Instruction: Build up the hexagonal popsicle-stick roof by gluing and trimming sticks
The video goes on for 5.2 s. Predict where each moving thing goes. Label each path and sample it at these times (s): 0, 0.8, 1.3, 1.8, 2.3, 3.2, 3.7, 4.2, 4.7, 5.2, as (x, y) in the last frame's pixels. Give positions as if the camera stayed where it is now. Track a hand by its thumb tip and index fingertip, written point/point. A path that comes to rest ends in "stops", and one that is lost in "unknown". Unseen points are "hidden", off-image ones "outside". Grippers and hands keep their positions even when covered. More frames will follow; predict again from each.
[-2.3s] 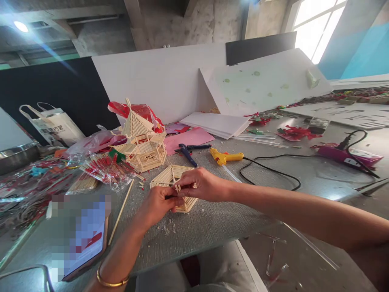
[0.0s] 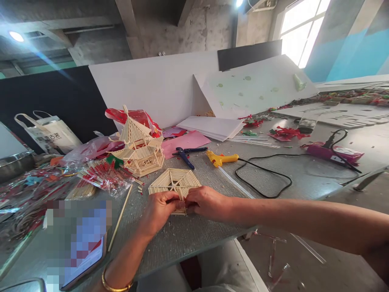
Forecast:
right hand: (190, 210)/(190, 212) (179, 199)/(172, 192) (179, 196)/(174, 196) (194, 201)/(189, 201) (191, 209)/(189, 210) (197, 203)/(192, 204) (191, 208)/(186, 210) (191, 207)/(187, 212) (191, 208)/(186, 212) (191, 209)/(191, 211)

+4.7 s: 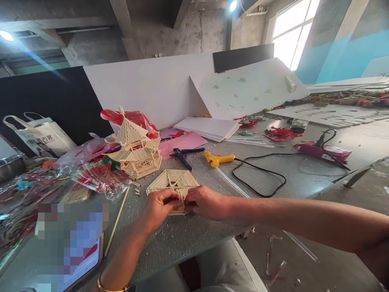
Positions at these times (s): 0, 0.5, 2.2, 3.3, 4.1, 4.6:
yellow hot glue gun: (216, 159) (216, 159) (214, 159) (213, 159) (215, 208) (211, 213)
right hand: (189, 208)/(184, 213) (189, 210)/(189, 211) (221, 162)/(217, 158) (220, 164)/(216, 159) (218, 215)/(220, 210) (215, 211)/(215, 210)

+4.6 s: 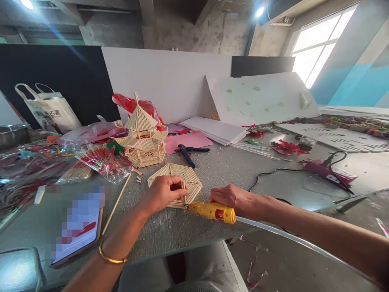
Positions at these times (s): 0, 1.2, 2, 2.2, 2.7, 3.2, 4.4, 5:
yellow hot glue gun: (213, 211) (218, 202) (210, 183) (218, 165) (216, 155) (217, 153) (221, 154) (221, 154)
right hand: (216, 210)/(216, 210) (220, 209)/(223, 205) (215, 195)/(216, 191) (222, 166)/(222, 167) (220, 163)/(218, 158) (224, 159)/(219, 154) (190, 200)/(188, 198) (192, 195)/(190, 196)

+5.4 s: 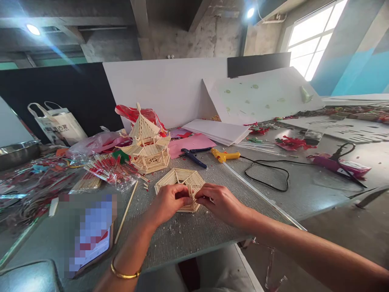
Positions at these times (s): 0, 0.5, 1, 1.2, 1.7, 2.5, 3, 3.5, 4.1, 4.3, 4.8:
left hand: (194, 201)/(196, 198) (194, 199)/(195, 201) (192, 200)/(193, 202) (191, 200)/(193, 203) (192, 200)/(195, 202) (197, 193)/(195, 191) (197, 191)/(195, 194) (197, 192)/(196, 196) (194, 192)/(195, 196) (195, 191)/(196, 196) (196, 193)/(197, 187)
right hand: (198, 199)/(195, 201) (200, 204)/(195, 206) (201, 206)/(195, 209) (200, 206)/(195, 209) (200, 206)/(194, 209) (198, 202)/(196, 206) (194, 204)/(191, 204) stops

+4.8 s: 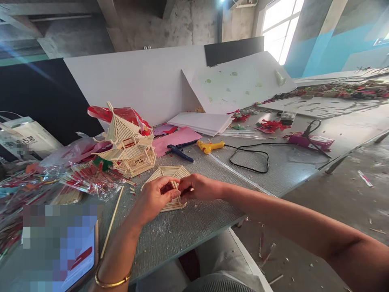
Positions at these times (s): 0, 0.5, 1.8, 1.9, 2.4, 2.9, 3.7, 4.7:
short wooden stick: (176, 190) (177, 190) (176, 191) (175, 192) (193, 183) (192, 175) (182, 169) (187, 166)
left hand: (180, 190)/(182, 183) (178, 189)/(182, 188) (176, 189)/(178, 180) (166, 181)/(169, 176) (143, 172)/(146, 173) (142, 180)/(144, 184) (140, 196)/(141, 201) (145, 199)/(147, 201)
right hand: (181, 202)/(179, 201) (180, 203)/(177, 202) (183, 202)/(178, 197) (185, 193)/(179, 188) (198, 184)/(196, 185) (196, 179)/(199, 185) (180, 169)/(176, 169) (180, 167)/(179, 167)

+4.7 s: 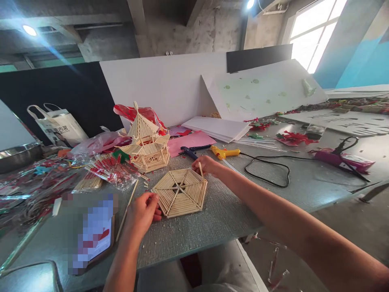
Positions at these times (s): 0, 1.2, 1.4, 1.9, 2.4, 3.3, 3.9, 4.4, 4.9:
left hand: (159, 195)/(160, 198) (201, 166)/(198, 159) (204, 164)/(204, 158) (207, 164)/(207, 162) (196, 162)/(197, 161) (202, 163)/(202, 163) (204, 165)/(204, 164) (199, 160)/(197, 157) (143, 163)/(142, 161)
right hand: (194, 169)/(193, 170) (218, 184)/(214, 185) (218, 185)/(214, 185) (213, 185)/(211, 184) (213, 179)/(210, 179) (212, 147)/(206, 144) (207, 153)/(203, 154) (207, 155)/(203, 155) (207, 156)/(204, 160)

